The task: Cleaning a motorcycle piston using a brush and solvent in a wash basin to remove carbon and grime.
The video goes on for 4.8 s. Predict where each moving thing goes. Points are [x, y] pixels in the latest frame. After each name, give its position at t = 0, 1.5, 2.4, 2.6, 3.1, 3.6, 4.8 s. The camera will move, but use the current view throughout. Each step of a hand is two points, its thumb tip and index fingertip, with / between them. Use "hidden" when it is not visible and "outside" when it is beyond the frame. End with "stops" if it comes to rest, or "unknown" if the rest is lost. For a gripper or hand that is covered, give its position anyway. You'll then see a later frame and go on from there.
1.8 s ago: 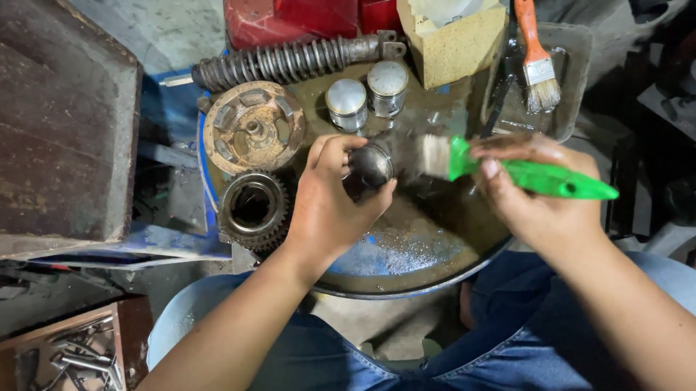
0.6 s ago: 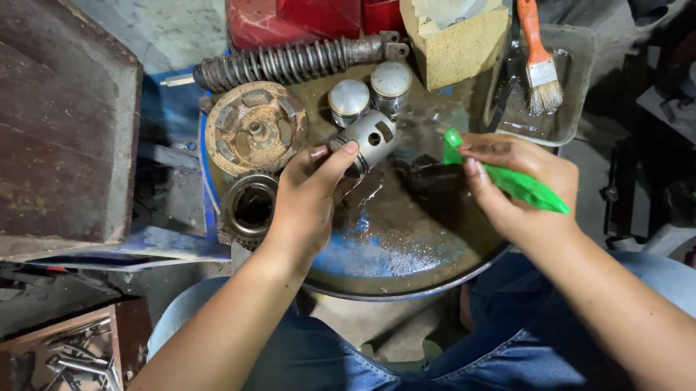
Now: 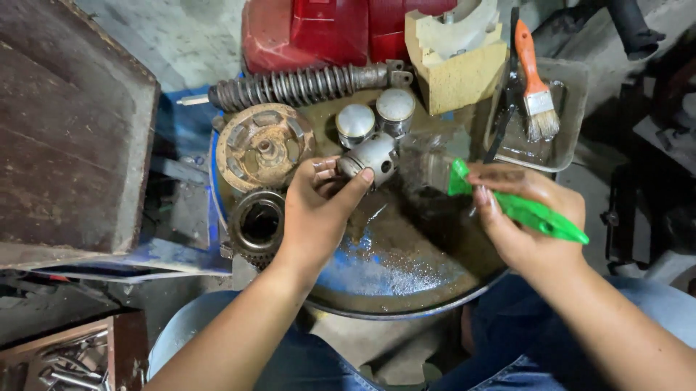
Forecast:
green-handled paintbrush: [495, 195] [505, 194] [520, 186] [520, 175] [519, 178] [511, 172] [516, 170]
silver metal piston: [369, 160] [380, 196] [401, 211] [414, 208] [404, 224] hidden [387, 212]
left hand: [364, 174]/[343, 164] [391, 220]/[385, 176] [385, 228]/[419, 228] [380, 234]/[417, 235] [379, 241]/[416, 244] [378, 245]/[417, 224] [389, 246]/[386, 183]
right hand: [479, 192]/[474, 188] [489, 198]/[487, 190] [511, 193]/[499, 180] [514, 179]/[508, 167] [510, 179]/[502, 171] [503, 172]/[493, 166] [507, 168]/[496, 163]

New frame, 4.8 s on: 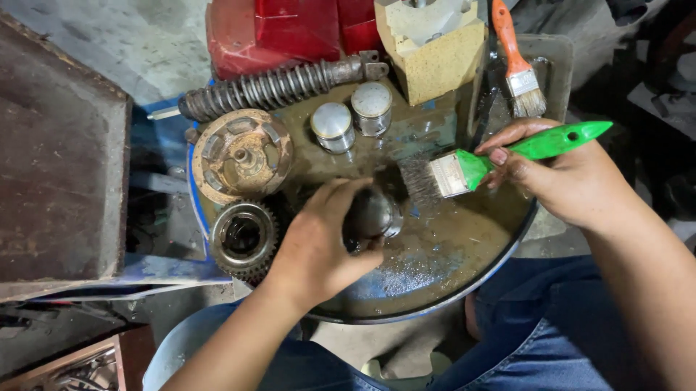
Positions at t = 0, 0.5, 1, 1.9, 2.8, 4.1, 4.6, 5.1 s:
green-handled paintbrush: [502, 157] [487, 173] [489, 169] [544, 117] [606, 75] [515, 80] [490, 101] [490, 97]
silver metal piston: [372, 214] [367, 220] [373, 219] [390, 209] [427, 107] [396, 118] stops
left hand: [377, 248]/[368, 183] [377, 247]/[369, 189] [372, 242]/[377, 190] [377, 247]/[383, 189] [429, 129]/[423, 87] [331, 218]/[315, 169] [324, 215]/[314, 171] [324, 214]/[314, 170]
right hand: [493, 156]/[482, 151] [481, 165]/[469, 169] [483, 167]/[476, 163] [529, 112]/[527, 105] [603, 56]/[598, 58] [521, 65]/[519, 71] [483, 111]/[482, 102] [474, 103]/[470, 100]

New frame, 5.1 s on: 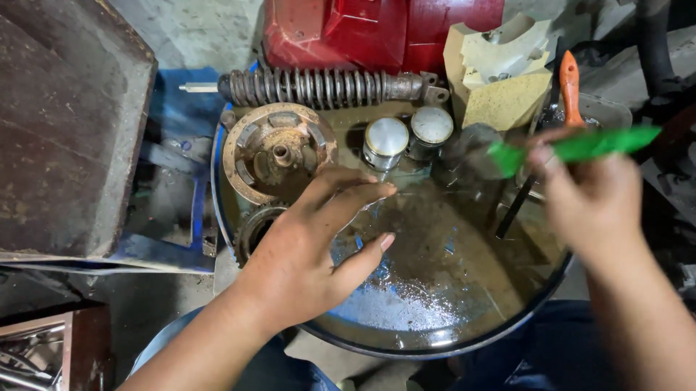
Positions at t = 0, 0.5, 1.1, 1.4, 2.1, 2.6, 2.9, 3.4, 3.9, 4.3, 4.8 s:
green-handled paintbrush: [555, 150] [500, 160] [597, 110] [585, 124] [489, 147] [507, 67] [530, 62] [451, 173] [448, 235] [473, 198] [461, 177]
left hand: [388, 240]/[389, 192] [383, 239]/[385, 186] [382, 240]/[386, 204] [383, 240]/[386, 207] [363, 222]/[369, 202] [365, 230]/[370, 206] [365, 228]/[368, 203] [362, 226]/[367, 196] [356, 225]/[363, 196] [360, 227]/[367, 194] [362, 229]/[369, 196]
right hand: [538, 152]/[532, 147] [500, 169]/[495, 162] [602, 99]/[606, 99] [569, 118]/[570, 115] [491, 157]/[479, 147] [505, 59]/[505, 63] [520, 59]/[524, 52] [454, 176]/[440, 165] [461, 247]/[448, 244] [472, 212]/[470, 200] [451, 193]/[451, 175]

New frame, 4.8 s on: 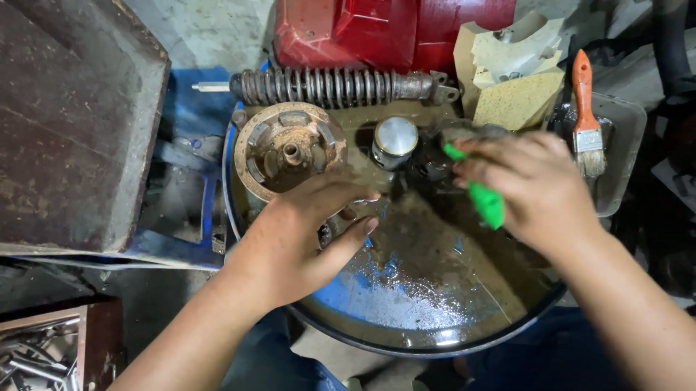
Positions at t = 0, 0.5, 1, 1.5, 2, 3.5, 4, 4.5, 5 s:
green-handled paintbrush: [470, 176] [475, 171] [477, 188] [526, 139] [466, 138] [666, 145] [672, 147] [642, 150] [625, 158]
silver metal piston: [440, 139] [440, 139] [440, 139] [440, 139] hidden [461, 135] [463, 143] [409, 211] [435, 228]
left hand: [371, 226]/[378, 194] [374, 227]/[378, 194] [372, 226]/[374, 195] [367, 227]/[370, 196] [368, 225]/[373, 196] [438, 160]/[454, 120] [421, 168]/[448, 110] [361, 232]/[371, 171] [383, 235]/[389, 179]
right hand: [460, 192]/[460, 174] [467, 177]/[465, 165] [466, 206]/[465, 189] [511, 144]/[504, 141] [460, 153]/[461, 137] [654, 161]/[652, 149] [660, 157]/[659, 143] [630, 156]/[636, 138] [612, 168]/[618, 147]

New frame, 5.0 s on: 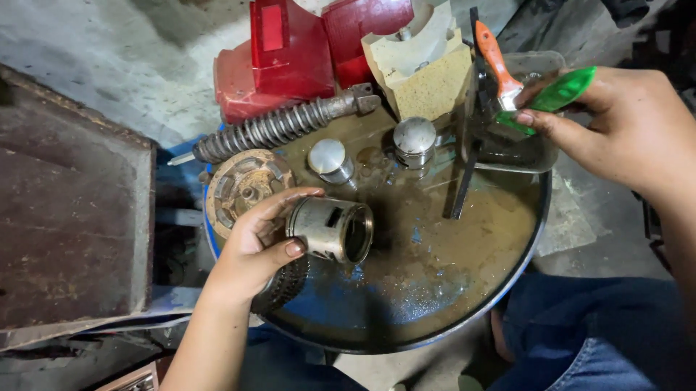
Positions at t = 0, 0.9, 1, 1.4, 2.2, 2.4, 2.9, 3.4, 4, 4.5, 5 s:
green-handled paintbrush: [535, 109] [518, 108] [517, 108] [520, 106] [552, 87] [568, 78] [576, 88] [566, 91] [556, 94] [530, 101] [530, 101]
silver metal piston: [331, 229] [309, 244] [308, 246] [300, 253] [345, 217] [347, 219] [350, 226] [346, 227] [349, 217] [351, 216] [344, 222]
left hand: [304, 245]/[316, 193] [263, 244]/[314, 202] [263, 245]/[314, 204] [256, 245]/[315, 208] [341, 234]/[324, 194] [345, 227]/[324, 198] [345, 220]/[336, 210] [345, 223]/[332, 200] [353, 237]/[333, 195] [347, 222]/[329, 203] [353, 227]/[332, 216]
right hand: [526, 121]/[526, 100] [508, 120]/[510, 103] [508, 121]/[510, 102] [507, 118]/[512, 97] [531, 87]/[538, 76] [555, 71]/[589, 51] [578, 62]/[583, 81] [573, 65]/[586, 70] [577, 58]/[587, 63] [395, 242]/[392, 218] [374, 255]/[371, 232]

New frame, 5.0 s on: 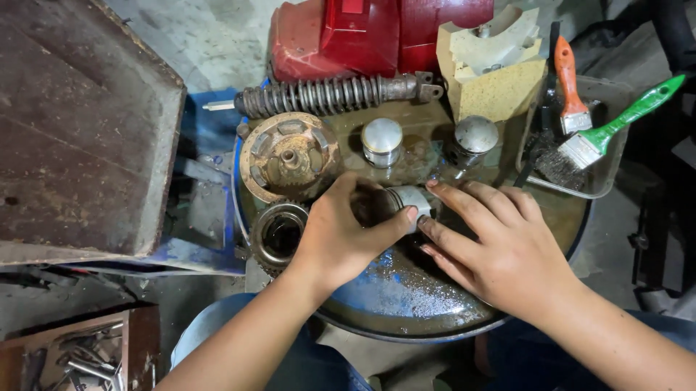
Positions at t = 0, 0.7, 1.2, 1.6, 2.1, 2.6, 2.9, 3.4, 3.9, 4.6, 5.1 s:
silver metal piston: [402, 209] [411, 207] [420, 204] [438, 228] [441, 233] [441, 232] [439, 229] [428, 220] [434, 216] [440, 216] [440, 218]
left hand: [413, 215]/[383, 200] [412, 217]/[384, 194] [406, 215]/[394, 186] [416, 221]/[418, 202] [420, 225]/[427, 207] [423, 216]/[428, 213] [418, 217]/[426, 205] [418, 245]/[420, 190] [419, 244]/[422, 186] [429, 237]/[423, 185] [433, 256]/[428, 183]
right hand: [423, 248]/[427, 224] [424, 248]/[430, 225] [480, 203]/[466, 193] [460, 238]/[450, 228] [462, 237]/[451, 241] [465, 234]/[447, 236] [458, 234]/[443, 232] [468, 238]/[460, 217] [448, 262]/[454, 200] [432, 263]/[453, 195] [445, 268]/[447, 207]

